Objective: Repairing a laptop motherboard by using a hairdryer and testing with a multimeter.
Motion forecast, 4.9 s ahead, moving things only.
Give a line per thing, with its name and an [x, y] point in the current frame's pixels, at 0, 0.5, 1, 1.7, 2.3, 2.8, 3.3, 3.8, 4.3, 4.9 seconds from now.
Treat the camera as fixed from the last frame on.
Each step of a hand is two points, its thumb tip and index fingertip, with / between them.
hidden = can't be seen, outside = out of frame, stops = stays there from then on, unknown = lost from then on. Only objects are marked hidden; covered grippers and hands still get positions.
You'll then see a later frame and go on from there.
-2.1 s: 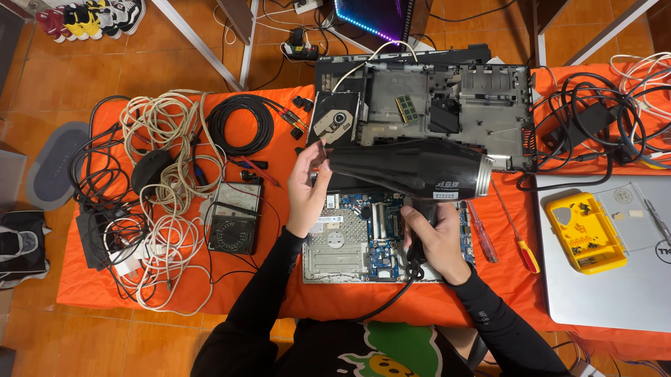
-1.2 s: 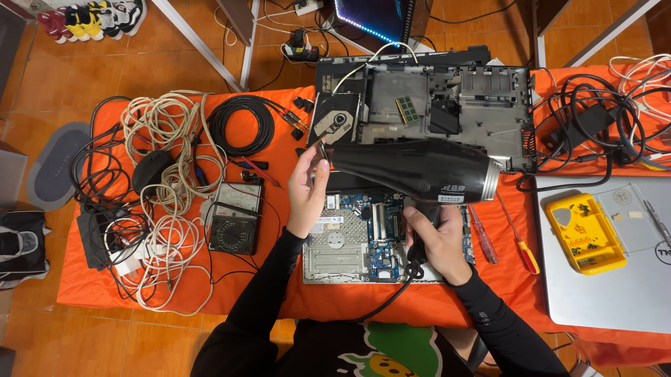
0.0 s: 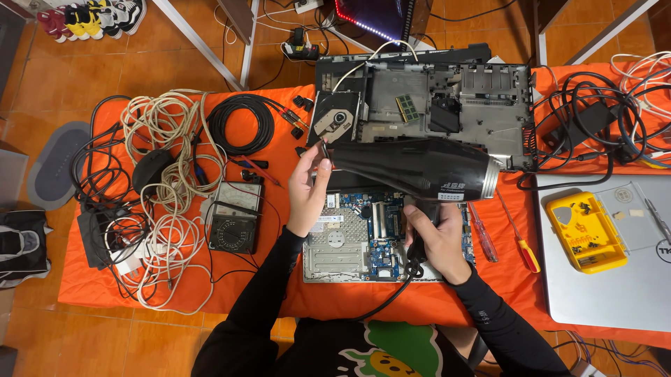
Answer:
black hair dryer: [421, 169] [423, 169] [430, 166] [300, 100] [259, 121] stops
green RAM stick: [323, 150] [325, 150] [330, 157] [226, 158] [247, 151] [365, 175] [388, 195] stops
left hand: [328, 163]/[326, 141] [331, 164]/[325, 140] [335, 166]/[332, 149] [218, 172]/[210, 160] [238, 163]/[233, 158] [360, 191]/[363, 169] [380, 210]/[379, 185] [377, 209]/[376, 188] stops
right hand: [409, 210]/[408, 212] [409, 209]/[408, 211] [413, 209]/[414, 211] [286, 140]/[291, 142] [268, 143]/[276, 149] [378, 177]/[373, 172] [393, 210]/[391, 183] [394, 212]/[393, 190] stops

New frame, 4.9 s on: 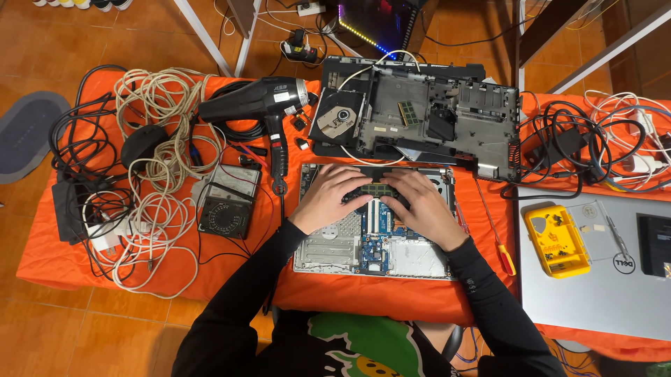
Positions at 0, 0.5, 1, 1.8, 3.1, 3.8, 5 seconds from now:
green RAM stick: [377, 191] [388, 176] [389, 178] [381, 189] stops
red multimeter probe: [253, 156] [253, 156] [253, 156] [253, 156] hidden [253, 132] [435, 176]
black multimeter probe: [231, 192] [231, 192] [231, 192] [231, 192] [228, 191] [242, 211] [347, 165]
left hand: [369, 200]/[368, 180] [365, 195]/[352, 169] [368, 205]/[351, 179] [308, 171]/[305, 160] [226, 201]/[216, 187] [205, 222]/[244, 207] [358, 163]/[358, 159]
right hand: [383, 202]/[385, 181] [393, 187]/[398, 168] [395, 190]/[399, 173] [390, 201]/[392, 181] [250, 150]/[253, 145] [253, 130]/[261, 118] [427, 177]/[418, 179]

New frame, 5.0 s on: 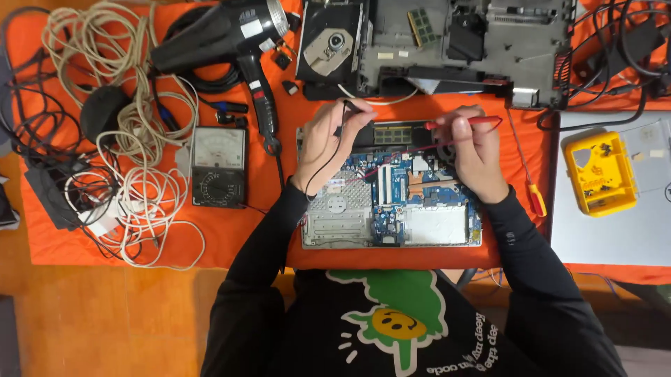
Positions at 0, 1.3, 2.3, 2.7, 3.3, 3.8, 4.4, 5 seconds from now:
red multimeter probe: [470, 123] [437, 140] [433, 138] [429, 138] [431, 143] [430, 145] [432, 147] [443, 141]
black multimeter probe: [351, 109] [362, 124] [370, 116] [364, 118] [365, 124] [366, 129] stops
left hand: [366, 115]/[365, 107] [377, 129]/[376, 121] [383, 122]/[382, 117] [379, 124]/[376, 117] [380, 129]/[377, 122] stops
right hand: [458, 122]/[445, 122] [419, 144]/[414, 135] [414, 140]/[409, 133] [410, 139]/[407, 132] [413, 144]/[411, 137] [412, 146]/[413, 139] [413, 147]/[411, 140] [426, 140]/[422, 137]

